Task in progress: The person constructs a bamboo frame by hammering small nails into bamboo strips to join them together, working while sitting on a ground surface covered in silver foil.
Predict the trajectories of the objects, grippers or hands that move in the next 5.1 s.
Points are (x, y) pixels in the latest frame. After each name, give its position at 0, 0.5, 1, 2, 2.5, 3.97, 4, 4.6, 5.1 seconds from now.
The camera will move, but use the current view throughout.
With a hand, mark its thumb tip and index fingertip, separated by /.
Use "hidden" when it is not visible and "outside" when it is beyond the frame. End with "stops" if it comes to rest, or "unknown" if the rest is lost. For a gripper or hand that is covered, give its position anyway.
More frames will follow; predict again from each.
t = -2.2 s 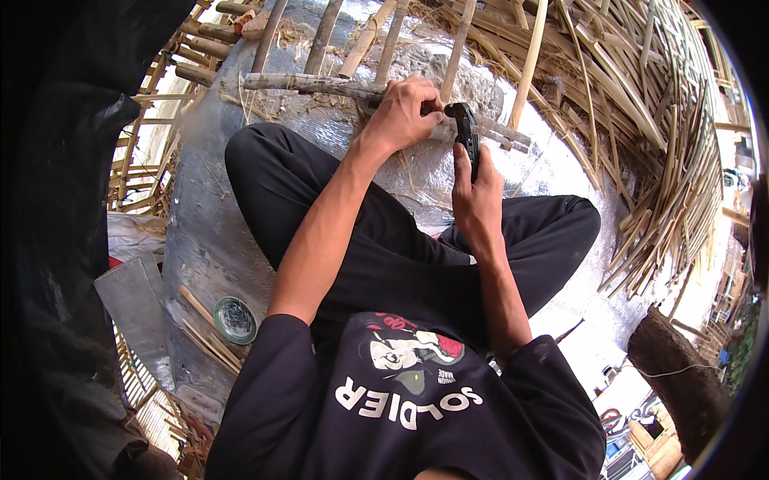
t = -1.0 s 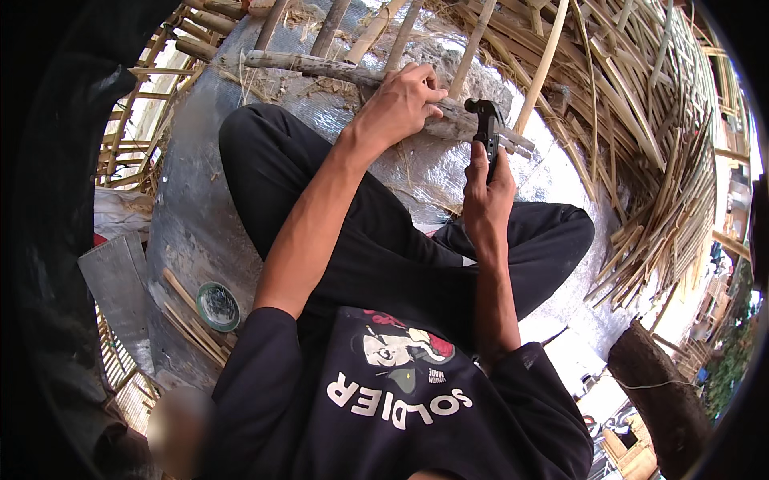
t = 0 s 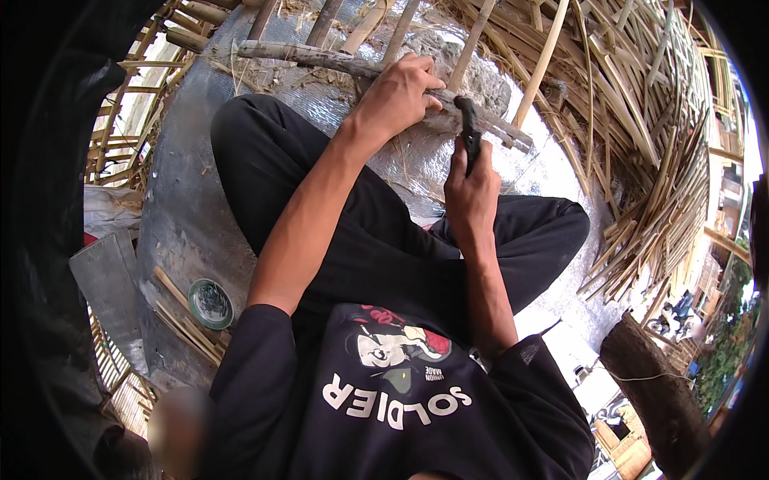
small black claw hammer: (470, 130) (467, 126) (495, 124) (463, 123) (531, 123) (502, 149) (495, 147) (469, 148) (468, 149)
slatted bamboo frame: (399, 29) (399, 19) (403, 16) (402, 27) (406, 15) outside outside outside outside
left hand: (438, 100)/(442, 81) (438, 104)/(442, 84) (431, 102)/(440, 88) (430, 102)/(437, 81) (432, 102)/(435, 77) (394, 54)/(420, 36) (388, 50)/(414, 31) (350, 37)/(367, 16) (360, 37)/(372, 18)
right hand: (460, 146)/(466, 155) (457, 143)/(467, 152) (472, 145)/(474, 151) (459, 137)/(464, 143) (499, 138)/(489, 147) (511, 149)/(482, 147) (507, 146)/(480, 147) (484, 139)/(466, 141) (482, 141)/(466, 142)

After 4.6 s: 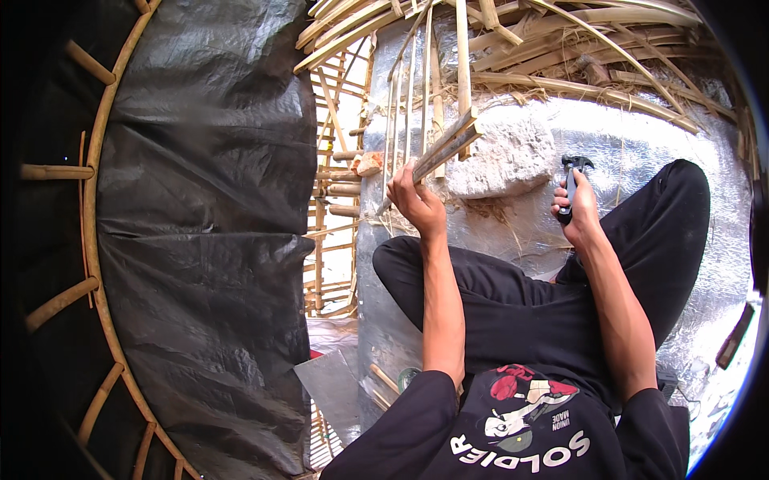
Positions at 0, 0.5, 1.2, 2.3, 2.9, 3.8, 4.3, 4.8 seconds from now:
small black claw hammer: (570, 185) (570, 186) (570, 186) (584, 180) (592, 179) (581, 182) (573, 191) (576, 188)
slatted bamboo frame: (418, 96) (420, 90) (422, 90) (439, 107) (461, 98) (435, 95) (445, 101) (435, 110)
left hand: (415, 178)/(410, 162) (418, 175)/(412, 161) (418, 175)/(413, 162) (491, 194)/(474, 165) (413, 177)/(408, 189) (394, 195)/(406, 187) (394, 200)/(401, 209) (304, 257)/(276, 226)

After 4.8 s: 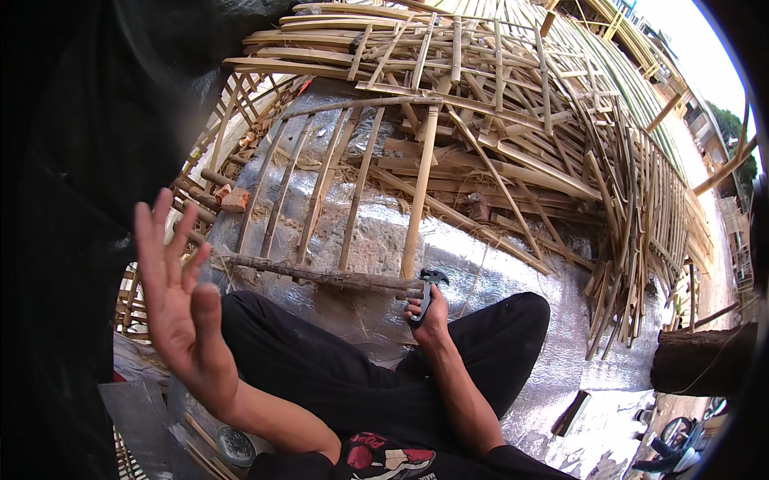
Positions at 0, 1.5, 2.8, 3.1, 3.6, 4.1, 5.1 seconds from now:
small black claw hammer: (425, 295) (423, 264) (374, 272) (379, 271) (369, 273) (406, 268) (386, 272)
slatted bamboo frame: (330, 180) (330, 180) (330, 180) (330, 180) (330, 180) (327, 190) (303, 185)
left hand: (208, 302)/(168, 241) (350, 254)/(354, 250) (365, 259)/(366, 257) (366, 258)/(365, 264) (354, 259)/(359, 268) (318, 241)/(314, 240) unknown
right hand: (433, 284)/(419, 291) (413, 274)/(414, 272) (372, 291)/(380, 273) (373, 289)/(383, 271) (370, 291)/(380, 273) (396, 277)/(403, 258) (379, 286)/(387, 265)

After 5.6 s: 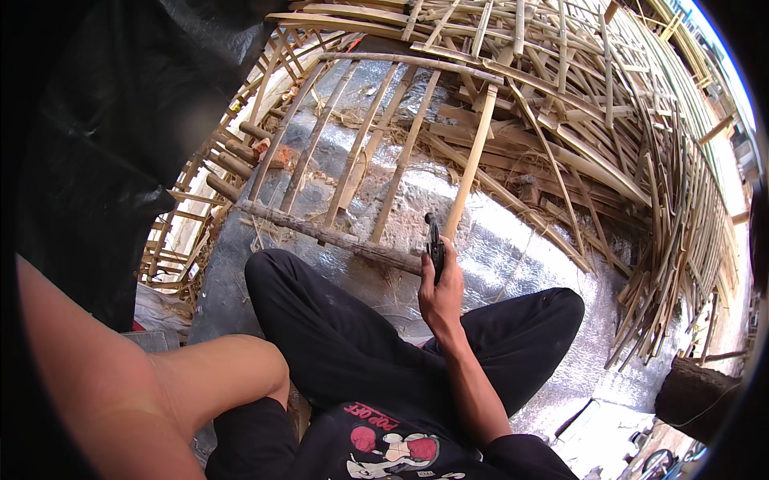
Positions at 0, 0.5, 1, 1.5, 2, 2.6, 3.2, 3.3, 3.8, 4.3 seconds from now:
small black claw hammer: (434, 246) (431, 247) (429, 251) (448, 246) (434, 251) (417, 241) (455, 251) (470, 258) (553, 271) (521, 257)
slatted bamboo frame: (373, 144) (364, 149) (373, 152) (398, 136) (383, 133) (385, 139) (373, 132) (364, 134) (292, 214) (297, 269)
right hand: (426, 258)/(438, 240) (424, 255)/(436, 235) (423, 261)/(435, 242) (437, 256)/(447, 243) (425, 260)/(437, 248) (411, 251)/(426, 237) (436, 264)/(438, 256) (454, 268)/(454, 262) (553, 268)/(538, 269) (515, 259)/(506, 262)

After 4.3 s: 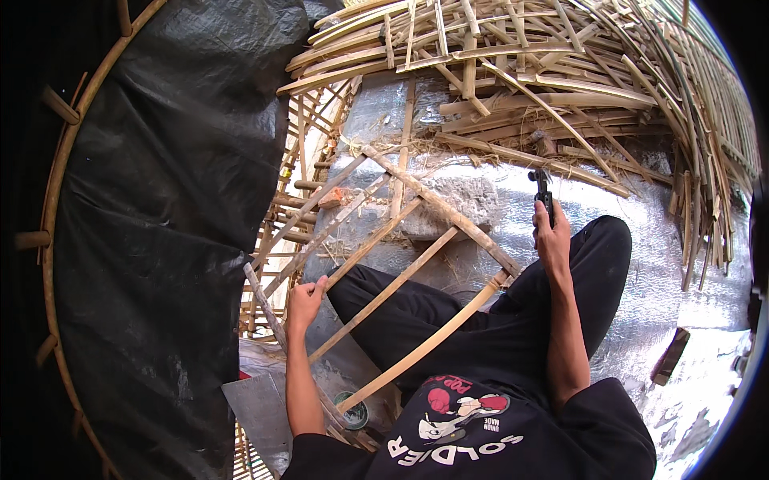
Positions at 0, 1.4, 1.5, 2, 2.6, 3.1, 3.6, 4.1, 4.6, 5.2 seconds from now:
small black claw hammer: (544, 199) (556, 200) (566, 197) (488, 196) (480, 191) (492, 162) (477, 201) (494, 198) (502, 200) (478, 193)
slatted bamboo frame: (370, 276) (378, 263) (377, 265) (371, 265) (376, 265) (374, 263) (374, 251) (375, 248) (375, 265) (376, 266)
left hand: (324, 277)/(319, 297) (440, 207)/(385, 195) (443, 208)/(387, 197) (458, 219)/(400, 192) (461, 217)/(406, 192) (459, 219)/(404, 194) (448, 225)/(396, 197) (459, 224)/(411, 185) (466, 260)/(426, 211) (471, 258)/(431, 207)
right hand: (538, 203)/(535, 209) (551, 202)/(546, 209) (560, 200)/(556, 208) (482, 203)/(503, 207) (478, 197)/(500, 197) (486, 176)/(498, 188) (474, 204)/(495, 217) (489, 204)/(512, 215) (497, 207)/(526, 219) (471, 197)/(496, 200)

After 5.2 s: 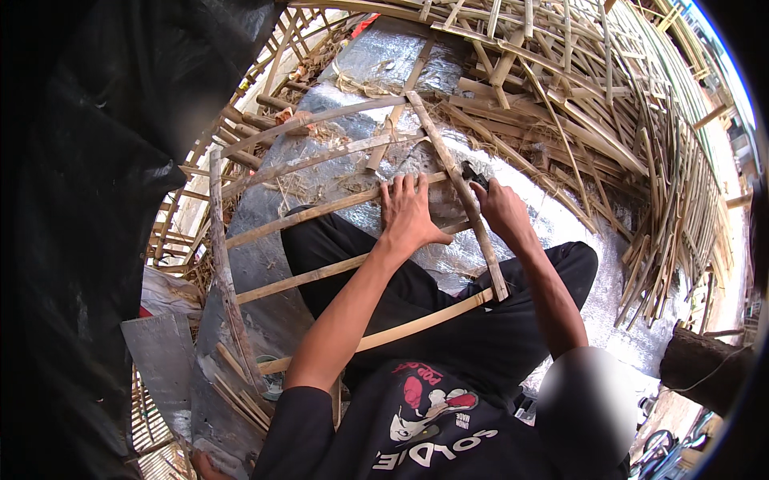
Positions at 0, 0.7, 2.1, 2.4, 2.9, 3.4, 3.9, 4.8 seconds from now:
small black claw hammer: (478, 181) (470, 176) (532, 209) (529, 221) (529, 221) (521, 219) (515, 223) (495, 210)
slatted bamboo frame: (339, 222) (342, 223) (342, 218) (359, 222) (336, 198) (314, 210) (318, 208) (311, 206)
left hand: (449, 243)/(422, 176) (447, 241)/(421, 176) (441, 244)/(418, 179) (427, 240)/(409, 175) (405, 179)/(361, 119) (398, 171)/(340, 137) stops
right hand: (472, 183)/(490, 194) (466, 181)/(484, 193) (540, 202)/(525, 217) (540, 209)/(526, 213) (538, 209)/(524, 212) (531, 208)/(516, 214) (524, 211)/(509, 218) (486, 213)/(490, 218)

